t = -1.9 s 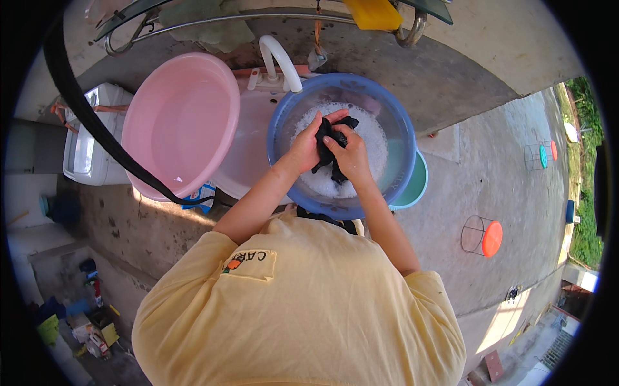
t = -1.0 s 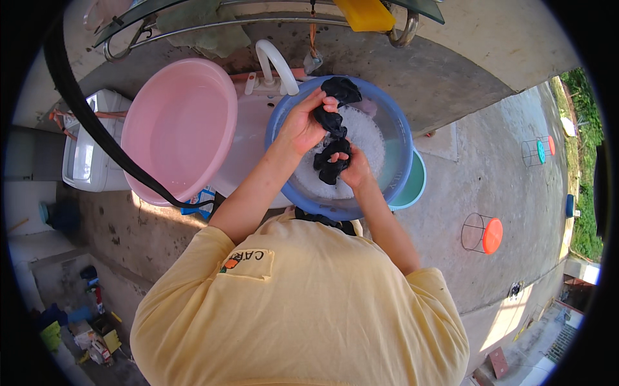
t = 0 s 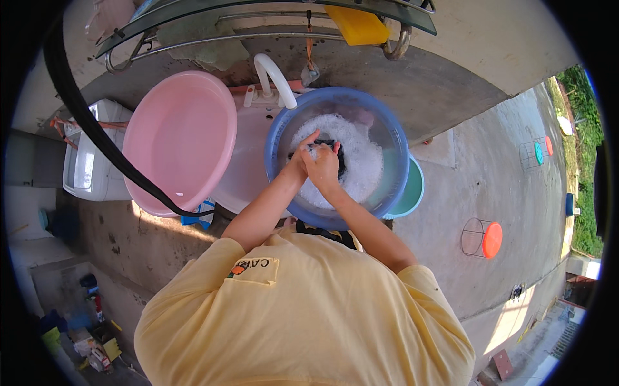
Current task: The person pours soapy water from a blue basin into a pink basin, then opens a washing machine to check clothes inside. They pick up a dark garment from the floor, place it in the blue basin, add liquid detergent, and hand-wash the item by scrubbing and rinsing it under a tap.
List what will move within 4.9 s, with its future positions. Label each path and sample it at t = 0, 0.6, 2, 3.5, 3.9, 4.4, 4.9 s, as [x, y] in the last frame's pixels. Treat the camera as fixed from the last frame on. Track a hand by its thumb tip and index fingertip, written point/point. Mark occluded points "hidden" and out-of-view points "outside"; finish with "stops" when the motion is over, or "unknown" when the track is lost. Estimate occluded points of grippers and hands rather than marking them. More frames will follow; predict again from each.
black garment: [329, 154] [321, 142] [320, 152] [313, 148] [312, 138] [316, 153] [323, 149]
left hand: [309, 129]/[329, 137] [312, 130]/[324, 139] [309, 132]/[322, 138] [319, 132]/[326, 141] [313, 127]/[325, 137] [313, 129]/[323, 135] [307, 149]/[310, 156]
right hand: [304, 150]/[313, 150] [325, 143]/[330, 148] [324, 136]/[330, 140] [328, 136]/[328, 142] [319, 141]/[321, 146] [324, 137]/[328, 143] [330, 157]/[327, 139]

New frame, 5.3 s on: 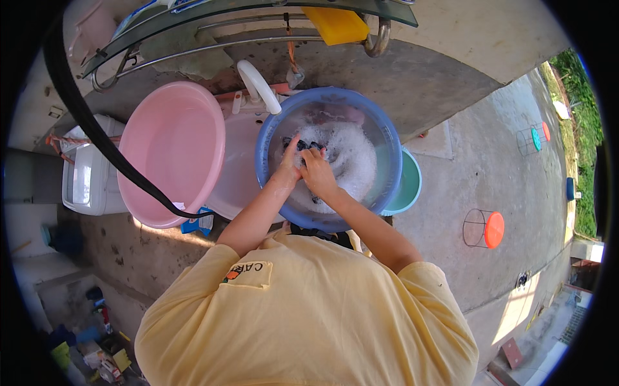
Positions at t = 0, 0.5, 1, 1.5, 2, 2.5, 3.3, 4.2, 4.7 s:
black garment: [309, 151] [304, 146] [311, 155] [310, 138] [306, 144] [308, 161] [332, 157] [319, 173] [303, 147]
left hand: [296, 134]/[312, 140] [290, 132]/[305, 139] [305, 133]/[314, 139] [284, 134]/[297, 137] [299, 136]/[306, 137] [301, 137]/[312, 142] [319, 175]/[324, 175] [303, 137]/[314, 142] [301, 136]/[309, 143]
right hand: [301, 166]/[304, 157] [292, 154]/[297, 159] [313, 135]/[318, 142] [318, 150]/[314, 132] [294, 167]/[298, 160] [310, 145]/[315, 149] [319, 158]/[330, 135] [310, 144]/[316, 148] [299, 141]/[305, 146]

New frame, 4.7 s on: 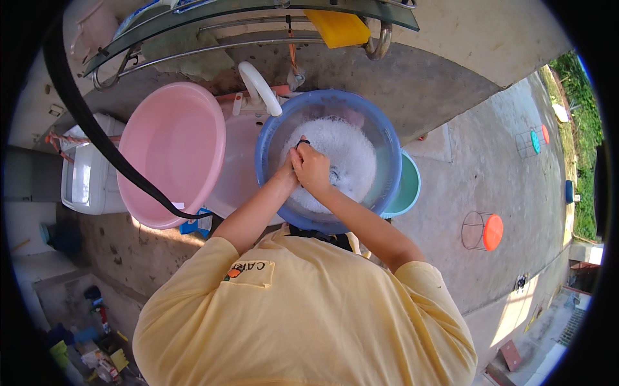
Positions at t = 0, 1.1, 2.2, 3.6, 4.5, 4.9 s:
black garment: [306, 148] [311, 164] [312, 139] [327, 150] [322, 142] [264, 150]
left hand: [304, 137]/[312, 144] [301, 135]/[306, 145] [294, 142]/[302, 145] [333, 155]/[341, 154] [331, 157]/[325, 155] [274, 165]/[266, 154]
right hand: [302, 142]/[308, 147] [307, 152]/[312, 153] [326, 157]/[319, 140] [337, 135]/[319, 133] [314, 130]/[319, 128] [376, 123]/[371, 96]

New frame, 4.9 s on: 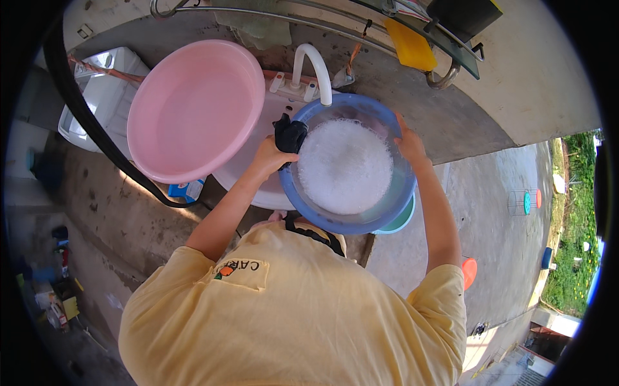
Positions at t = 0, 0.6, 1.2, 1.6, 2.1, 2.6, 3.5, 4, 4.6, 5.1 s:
black garment: [288, 135] [267, 157] [265, 151] [277, 143] [285, 124] [286, 78] [306, 103] [322, 132] [329, 136] [329, 130]
translucent blue basin: [347, 164] [341, 160] [339, 152] [354, 145] [345, 168] [344, 166] [343, 165] [327, 154] stops
left hand: [294, 152]/[289, 140] [280, 165]/[280, 161] [279, 163]/[276, 157] [290, 160]/[287, 149] [303, 142]/[289, 121] [290, 92]/[281, 83] [315, 120]/[289, 92] [316, 121]/[314, 117] [335, 104]/[329, 105] [338, 88]/[341, 90]
right hand: [396, 140]/[398, 115] [382, 106]/[377, 96] [339, 75]/[340, 68] [360, 77]/[358, 70] [402, 160]/[406, 149] [402, 154]/[411, 145] [400, 148]/[409, 136] [329, 125]/[327, 123] [341, 129]/[336, 125] [336, 135]/[337, 133]

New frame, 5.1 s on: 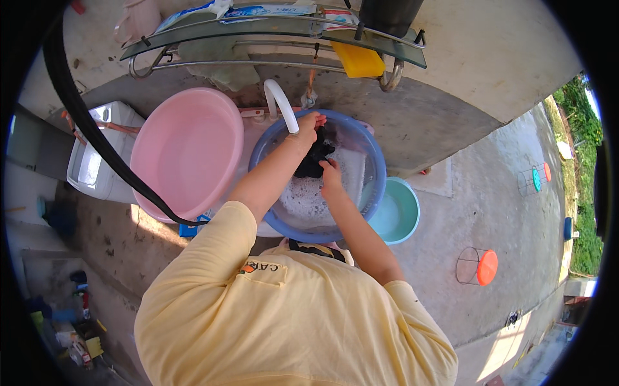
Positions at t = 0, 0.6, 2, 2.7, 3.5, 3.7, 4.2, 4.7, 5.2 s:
black garment: [314, 154] [320, 150] [302, 159] [301, 159] [301, 158] [300, 145] [300, 145] [298, 149] [294, 154]
left hand: [319, 112]/[322, 114] [278, 124]/[293, 123] [288, 149]/[294, 144] [291, 146]/[292, 144] [271, 129]/[295, 131] [284, 144]/[302, 153] [298, 140]/[307, 144] [294, 143]/[304, 146] [289, 144]/[304, 142]
right hand: [324, 158]/[325, 156] [287, 122]/[285, 128] [321, 144]/[319, 137] [324, 134]/[318, 129] [299, 134]/[309, 117] [298, 137]/[309, 128] [304, 143]/[309, 143] [295, 145]/[300, 144] [284, 150]/[289, 143]

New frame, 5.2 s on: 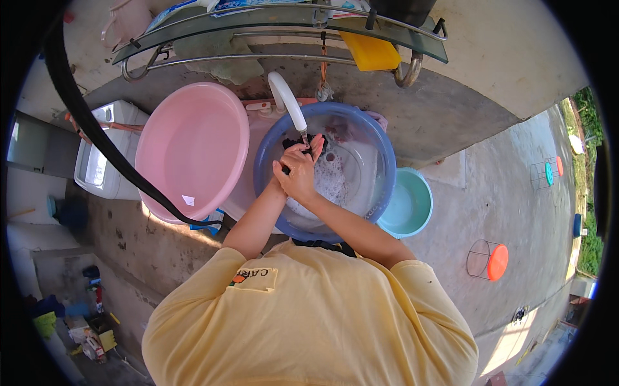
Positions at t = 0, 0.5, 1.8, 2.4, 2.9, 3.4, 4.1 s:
black garment: [301, 150] [300, 141] [295, 153] [312, 150] [300, 135] [294, 152] [309, 142]
left hand: [296, 137]/[312, 135] [301, 132]/[312, 129] [298, 135]/[306, 140] [304, 131]/[314, 135] [304, 127]/[311, 132] [298, 131]/[309, 134] [308, 132]/[317, 131]
right hand: [290, 145]/[295, 138] [303, 133]/[311, 120] [287, 167]/[291, 163] [313, 131]/[319, 131] [309, 134]/[320, 134] [294, 158]/[297, 142] [307, 132]/[317, 118]

